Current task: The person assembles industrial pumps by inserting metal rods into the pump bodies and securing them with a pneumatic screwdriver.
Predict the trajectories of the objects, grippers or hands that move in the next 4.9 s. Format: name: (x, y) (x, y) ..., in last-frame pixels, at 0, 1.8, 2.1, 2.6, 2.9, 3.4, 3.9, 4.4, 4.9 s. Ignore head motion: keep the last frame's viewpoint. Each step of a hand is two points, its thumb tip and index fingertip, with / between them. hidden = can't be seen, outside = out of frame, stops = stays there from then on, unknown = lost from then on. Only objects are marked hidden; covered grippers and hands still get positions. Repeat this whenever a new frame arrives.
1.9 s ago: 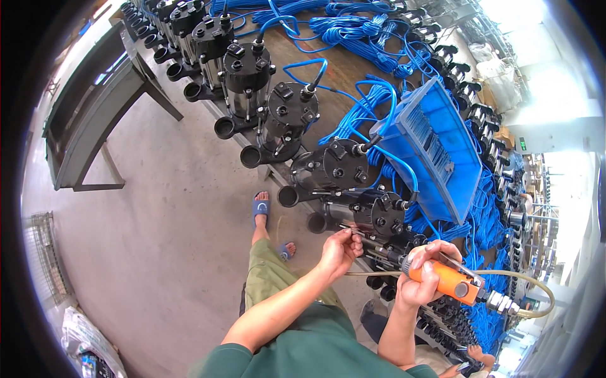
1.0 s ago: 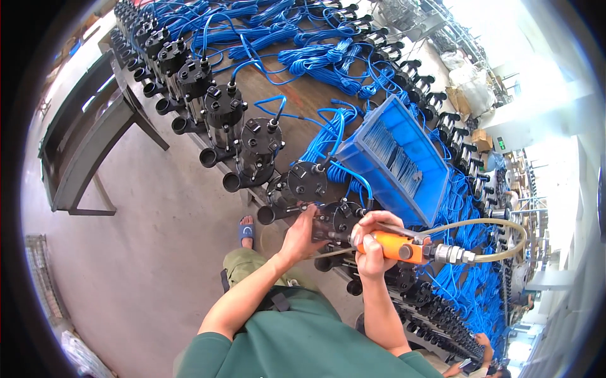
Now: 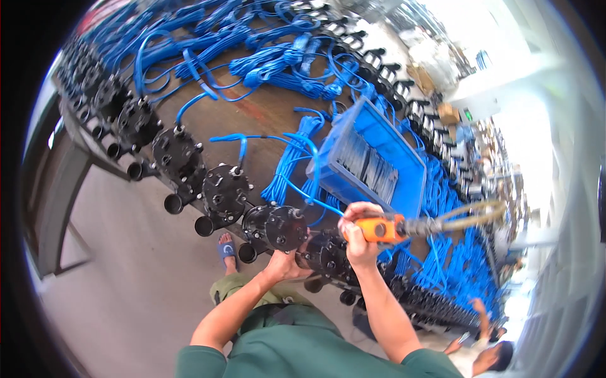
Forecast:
orange pneumatic screwdriver: (377, 230) (401, 274) (387, 269) (484, 345) (460, 338) (423, 294) (414, 289) (414, 285) (424, 280)
left hand: (312, 272)/(309, 230) (310, 260)/(310, 254) (311, 261)/(312, 254) (398, 224)/(396, 221) (335, 255)/(341, 261) (329, 258)/(333, 259) (337, 264)/(340, 264) (317, 246)/(318, 247) (321, 253)/(325, 252)
right hand: (348, 222)/(355, 210) (380, 277)/(386, 267) (366, 273)/(372, 258) (476, 342)/(491, 333) (448, 335)/(459, 329) (410, 277)/(421, 273) (400, 273)/(411, 266) (404, 268)/(409, 262) (405, 263)/(416, 257)

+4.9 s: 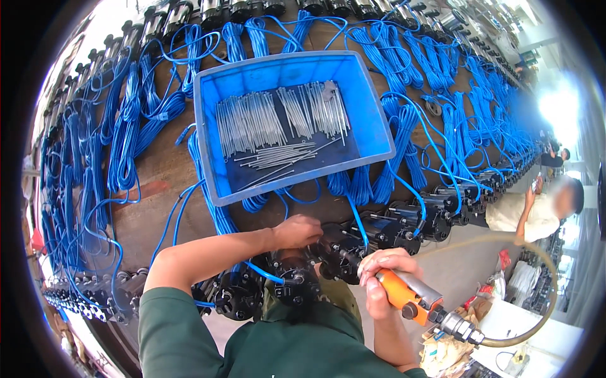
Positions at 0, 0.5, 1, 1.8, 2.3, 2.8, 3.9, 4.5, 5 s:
orange pneumatic screwdriver: (403, 294) (385, 271) (486, 312) (438, 293) (414, 284) (435, 293) (408, 288) (387, 234) (382, 227)
left hand: (316, 240)/(320, 234) (314, 236)/(315, 233) (344, 312)/(351, 316) (349, 249)/(351, 246) (345, 254)/(351, 251) (351, 250)/(312, 241) (344, 249)/(306, 242) (338, 249)/(312, 255) (354, 242)/(348, 236)
right hand: (369, 279)/(383, 261) (352, 260)/(357, 239) (457, 304)/(479, 283) (421, 292)/(423, 272) (387, 289)/(384, 272) (409, 298)/(400, 281) (377, 300)/(373, 294) (373, 243)/(373, 235) (368, 244)/(367, 238)

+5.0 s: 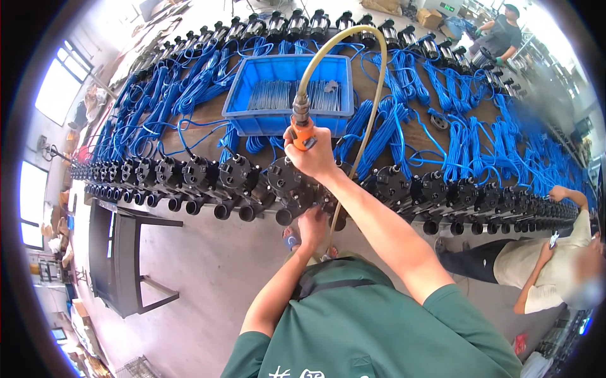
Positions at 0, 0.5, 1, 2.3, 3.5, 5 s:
orange pneumatic screwdriver: (303, 135) (345, 177) (430, 192) (379, 162) (338, 165) (420, 189)
left hand: (323, 214)/(319, 207) (326, 212)/(325, 209) (287, 187)/(291, 184) (336, 192)/(339, 192) (322, 190)/(324, 189) (350, 209)/(351, 204)
right hand: (289, 145)/(288, 137) (321, 185)/(317, 172) (390, 178)/(395, 152) (360, 153)/(367, 146) (320, 158)/(327, 146) (403, 192)/(403, 163)

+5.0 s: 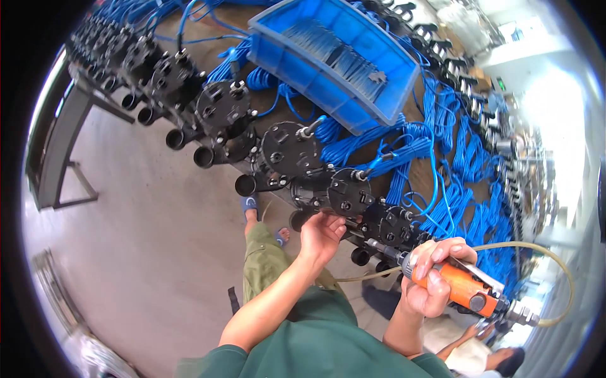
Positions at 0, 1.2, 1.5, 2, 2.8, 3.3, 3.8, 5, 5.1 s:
orange pneumatic screwdriver: (458, 286) (428, 248) (416, 231) (414, 225) (422, 230) (421, 227) (392, 159) (422, 165) (396, 157)
left hand: (325, 213)/(329, 209) (324, 219)/(324, 220) (334, 217)/(298, 175) (328, 214)/(336, 213) (329, 211)/(339, 210) (329, 221)/(294, 193) (332, 216)/(318, 173) (321, 203)/(297, 189) (318, 201)/(294, 189)
right hand: (437, 275)/(457, 245) (388, 224)/(400, 207) (380, 218)/(391, 204) (386, 217)/(397, 193) (395, 222)/(407, 201) (392, 215)/(402, 191) (354, 148)/(364, 128) (404, 156)/(412, 148) (382, 155)/(391, 146)

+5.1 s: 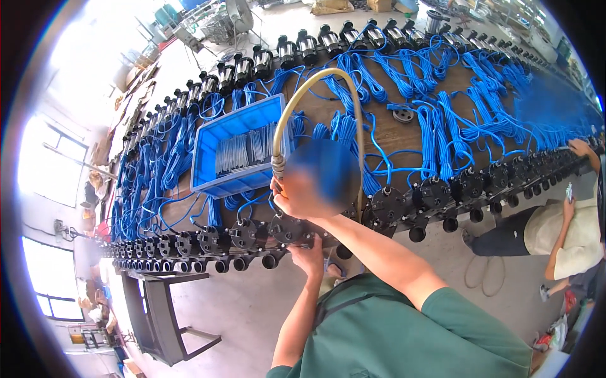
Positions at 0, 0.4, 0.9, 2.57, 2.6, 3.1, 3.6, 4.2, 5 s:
orange pneumatic screwdriver: (287, 185) (316, 196) (334, 208) (435, 207) (432, 209) (374, 199) (379, 199) (334, 200) (339, 188)
left hand: (317, 235)/(297, 240) (337, 246)/(332, 243) (334, 238)/(333, 242) (344, 213)/(357, 213) (347, 215)/(359, 217) (347, 220)/(349, 218) (332, 218)/(335, 218) (336, 218)/(339, 219) (336, 214)/(339, 214)
right hand: (277, 194)/(275, 186) (295, 206)/(287, 194) (318, 221)/(308, 209) (409, 202)/(428, 187) (405, 203)/(424, 188) (353, 191)/(363, 181) (362, 194)/(368, 176) (319, 196)/(319, 181) (323, 188)/(324, 167)

